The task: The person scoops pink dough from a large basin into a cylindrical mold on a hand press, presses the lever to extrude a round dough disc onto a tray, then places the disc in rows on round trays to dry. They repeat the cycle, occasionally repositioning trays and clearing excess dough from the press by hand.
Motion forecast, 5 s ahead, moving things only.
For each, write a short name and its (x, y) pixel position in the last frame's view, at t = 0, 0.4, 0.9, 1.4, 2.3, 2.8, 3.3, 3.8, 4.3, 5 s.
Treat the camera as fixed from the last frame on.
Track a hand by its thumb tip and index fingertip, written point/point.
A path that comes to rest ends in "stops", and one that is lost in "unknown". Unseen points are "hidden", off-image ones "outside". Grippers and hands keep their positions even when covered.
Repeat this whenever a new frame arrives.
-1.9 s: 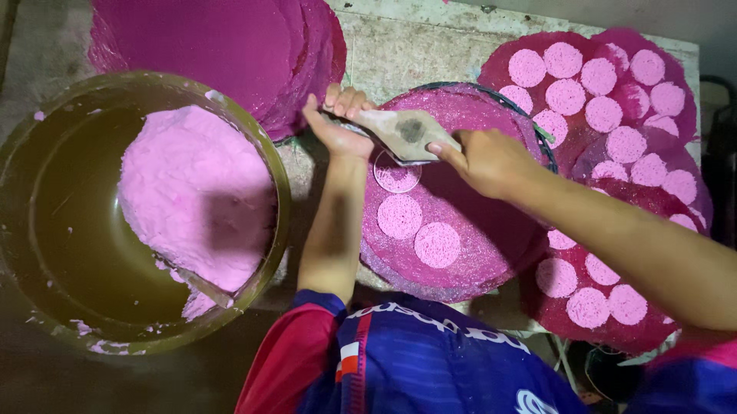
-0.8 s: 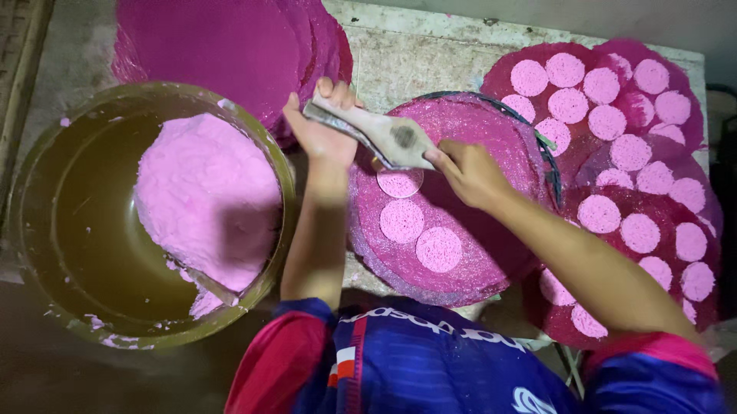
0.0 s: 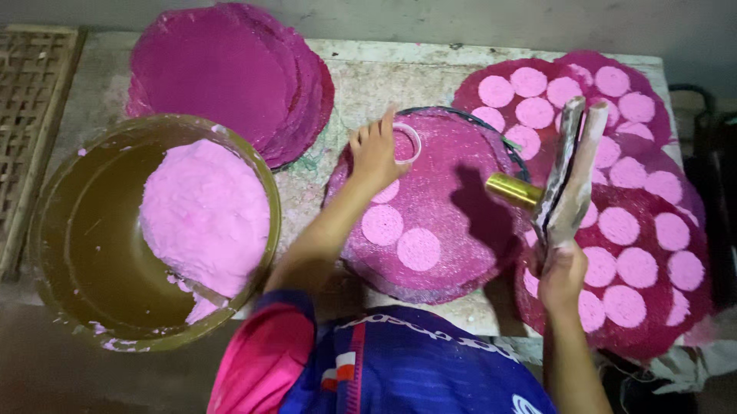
wooden hand press with brass cylinder: (558, 193) (429, 296) (367, 388) (226, 295) (88, 266) (59, 272) (162, 261) (145, 259) (138, 253) (151, 248)
metal dough knife: (201, 290) (201, 290) (201, 290) (186, 261) (156, 207) (261, 246) (166, 231) (126, 267) (140, 256) (135, 265)
left hand: (417, 174)/(392, 108) (447, 330)/(485, 288) (318, 376)/(340, 355) (251, 332)/(263, 312) (126, 266)/(114, 260) (93, 262)/(76, 255) (180, 257)/(151, 228) (170, 261)/(137, 224) (143, 262)/(111, 219) (167, 245)/(146, 207)
right hand: (568, 248)/(537, 246) (472, 344)/(500, 304) outside/(411, 402) (258, 212)/(233, 215) (187, 204)/(171, 203) (280, 239)/(260, 240) (205, 230)/(198, 220) (153, 255)/(144, 241) (170, 252)/(163, 240) (131, 258)/(112, 241)

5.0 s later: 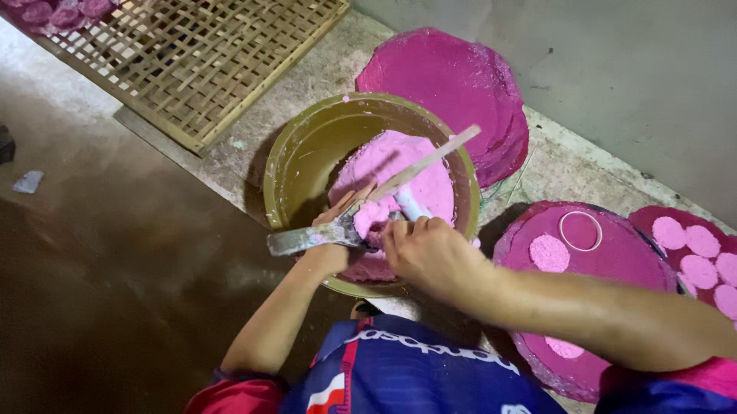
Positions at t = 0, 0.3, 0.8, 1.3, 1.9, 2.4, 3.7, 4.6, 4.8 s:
wooden hand press with brass cylinder: (355, 219) (319, 182) (330, 173) (292, 148) (479, 339) (599, 363) (680, 373) (716, 413) (702, 392)
metal dough knife: (378, 236) (360, 180) (374, 176) (360, 242) (354, 267) stops
round tray with magenta mesh sheets: (585, 299) (585, 299) (585, 299) (585, 299) (585, 299) (585, 299) (605, 309) (613, 303) (649, 305)
left hand: (367, 224)/(373, 186) (338, 183)/(322, 162) (343, 183)/(327, 149) (309, 188)/(311, 181) (454, 341)/(478, 316) (559, 362)/(569, 352) (509, 312)/(506, 281) (505, 299)/(494, 284) (525, 344)/(529, 278)
right hand: (408, 237)/(398, 213) (431, 250)/(420, 191) (415, 219)/(405, 199) (386, 226)/(370, 201) (546, 402)/(540, 397) outside/(576, 406) outside/(627, 378) outside/(656, 407) outside/(653, 397)

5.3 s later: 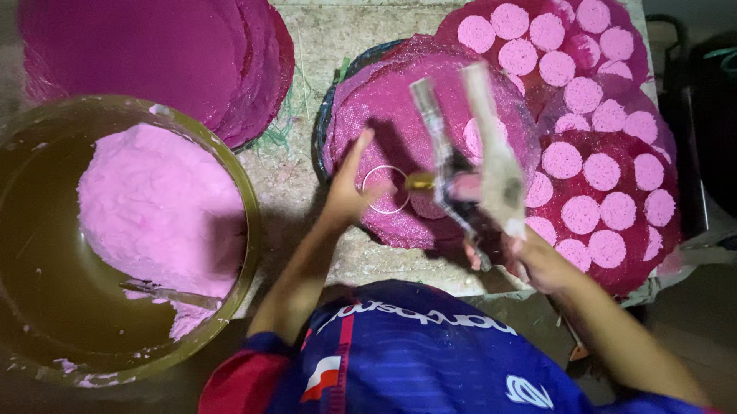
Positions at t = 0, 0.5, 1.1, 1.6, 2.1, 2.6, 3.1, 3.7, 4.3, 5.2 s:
wooden hand press with brass cylinder: (478, 184) (419, 173) (407, 161) (401, 169) (395, 152) (454, 125) (467, 124) (363, 117) (367, 108) (366, 103)
white ring mold: (386, 190) (386, 190) (386, 190) (386, 190) (386, 190) (385, 188) (370, 142) stops
left hand: (396, 184)/(366, 126) (312, 114)/(327, 108) (318, 105)/(327, 108) (307, 113)/(321, 117) (295, 90)/(316, 96) (387, 217)/(376, 151) (381, 164)/(352, 103) (239, 72)/(281, 83) (251, 63)/(288, 75) (252, 53)/(288, 63)
right hand: (513, 243)/(466, 225) (464, 183)/(469, 229) (438, 177)/(457, 200) (433, 179)/(450, 213) (427, 170)/(444, 182) (506, 167)/(460, 181) (516, 160)/(470, 174) (399, 122)/(412, 139) (396, 118)/(419, 126) (397, 112)/(411, 124)

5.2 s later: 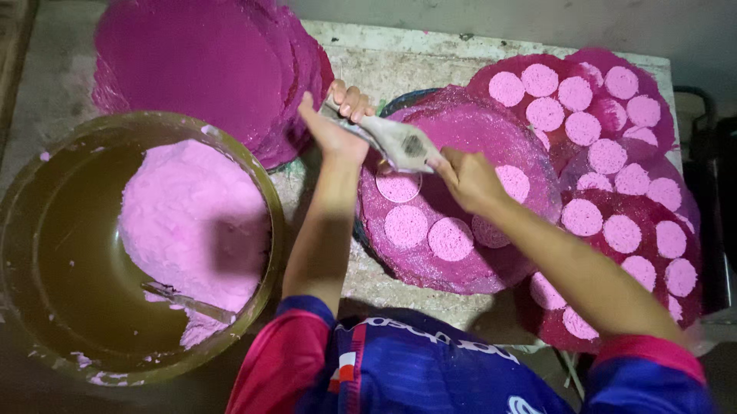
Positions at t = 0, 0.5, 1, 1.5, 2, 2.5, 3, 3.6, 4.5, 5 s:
wooden hand press with brass cylinder: (403, 145) (512, 167) (616, 254) (370, 332) outside (92, 314) (67, 284) (42, 296) (101, 278) (83, 278)
white ring mold: (398, 182) (405, 179) (454, 186) (430, 175) stops
metal dough knife: (190, 302) (190, 302) (190, 302) (190, 302) (190, 302) (175, 279) (163, 260) (213, 252) (91, 276) outside
left hand: (305, 90)/(337, 103) (416, 200)/(390, 144) (451, 212)/(450, 183) (365, 381)/(401, 316) (220, 373)/(249, 336) (80, 370)/(121, 338) (100, 279)/(81, 274) (73, 285)/(28, 282) (118, 264)/(77, 233) (118, 274)/(105, 261)
right hand: (431, 157)/(442, 168) (555, 222)/(513, 208) (628, 311)/(582, 293) (436, 356)/(446, 299) (231, 413)/(275, 361) (127, 222)/(71, 227) (208, 262)/(204, 255) (249, 250)/(223, 238) (141, 250)/(144, 238) (97, 258)/(66, 255)

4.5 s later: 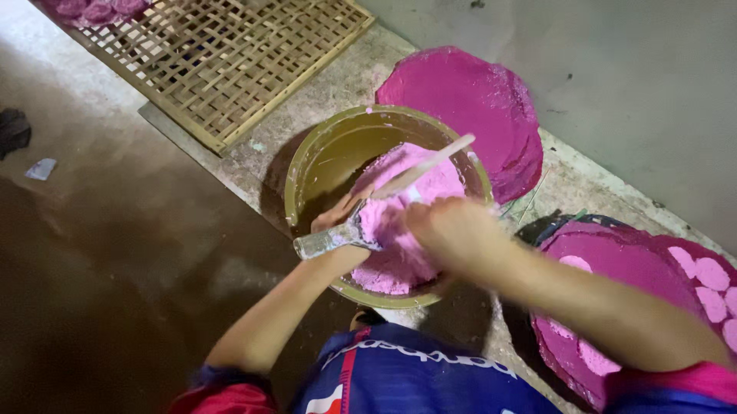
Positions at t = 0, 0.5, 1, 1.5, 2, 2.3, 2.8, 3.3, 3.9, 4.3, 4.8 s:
wooden hand press with brass cylinder: (357, 224) (351, 217) (342, 219) (348, 211) (344, 201) (354, 205) (343, 197) (324, 179) (332, 165) (364, 166) (547, 382)
metal dough knife: (397, 224) (408, 214) (399, 224) (404, 220) (400, 193) (379, 214) (382, 200) (362, 163) (367, 191) (371, 283) (371, 283)
left hand: (373, 223)/(369, 188) (372, 230)/(371, 216) (352, 223)/(359, 210) (354, 196)/(355, 172) (348, 192)/(339, 155) (363, 221)/(374, 174) (351, 191)/(346, 151) (340, 171)/(325, 153) (342, 173)/(331, 145) (370, 202)/(374, 197) (520, 379)/(516, 362)
right hand: (427, 228)/(429, 221) (467, 223)/(448, 209) (466, 243)/(451, 226) (465, 239)/(450, 215) (486, 222)/(468, 201) (402, 223)/(393, 203) (429, 215)/(419, 198) (413, 202)/(399, 170) (400, 217)/(389, 191) (429, 242)/(423, 209) outside

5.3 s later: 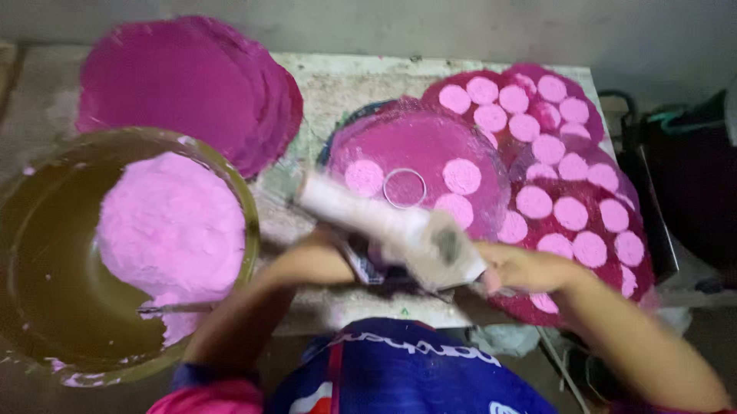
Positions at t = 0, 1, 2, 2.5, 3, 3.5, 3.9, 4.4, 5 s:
wooden hand press with brass cylinder: (415, 244) (428, 168) (411, 167) (424, 168) (460, 174) (561, 209) (557, 213) (507, 199) (413, 206)
white ring mold: (404, 187) (404, 187) (404, 187) (404, 187) (404, 187) (405, 148) (359, 179) stops
round tray with magenta mesh sheets: (415, 184) (415, 184) (415, 184) (415, 184) (415, 184) (415, 184) (412, 190) (400, 179) (400, 173)
left hand: (390, 271)/(391, 246) (358, 119)/(363, 114) (349, 114)/(357, 114) (357, 111)/(367, 109) (390, 188)/(397, 149) (396, 192)/(397, 130) (333, 150)/(329, 135) (354, 220)/(351, 195) (331, 153)/(364, 138)
right hand: (477, 288)/(435, 263) (465, 177)/(466, 223) (441, 182)/(447, 215) (452, 180)/(467, 216) (492, 213)/(460, 211) (572, 260)/(541, 229) (566, 267)/(534, 234) (519, 252)/(482, 226) (453, 237)/(441, 254)

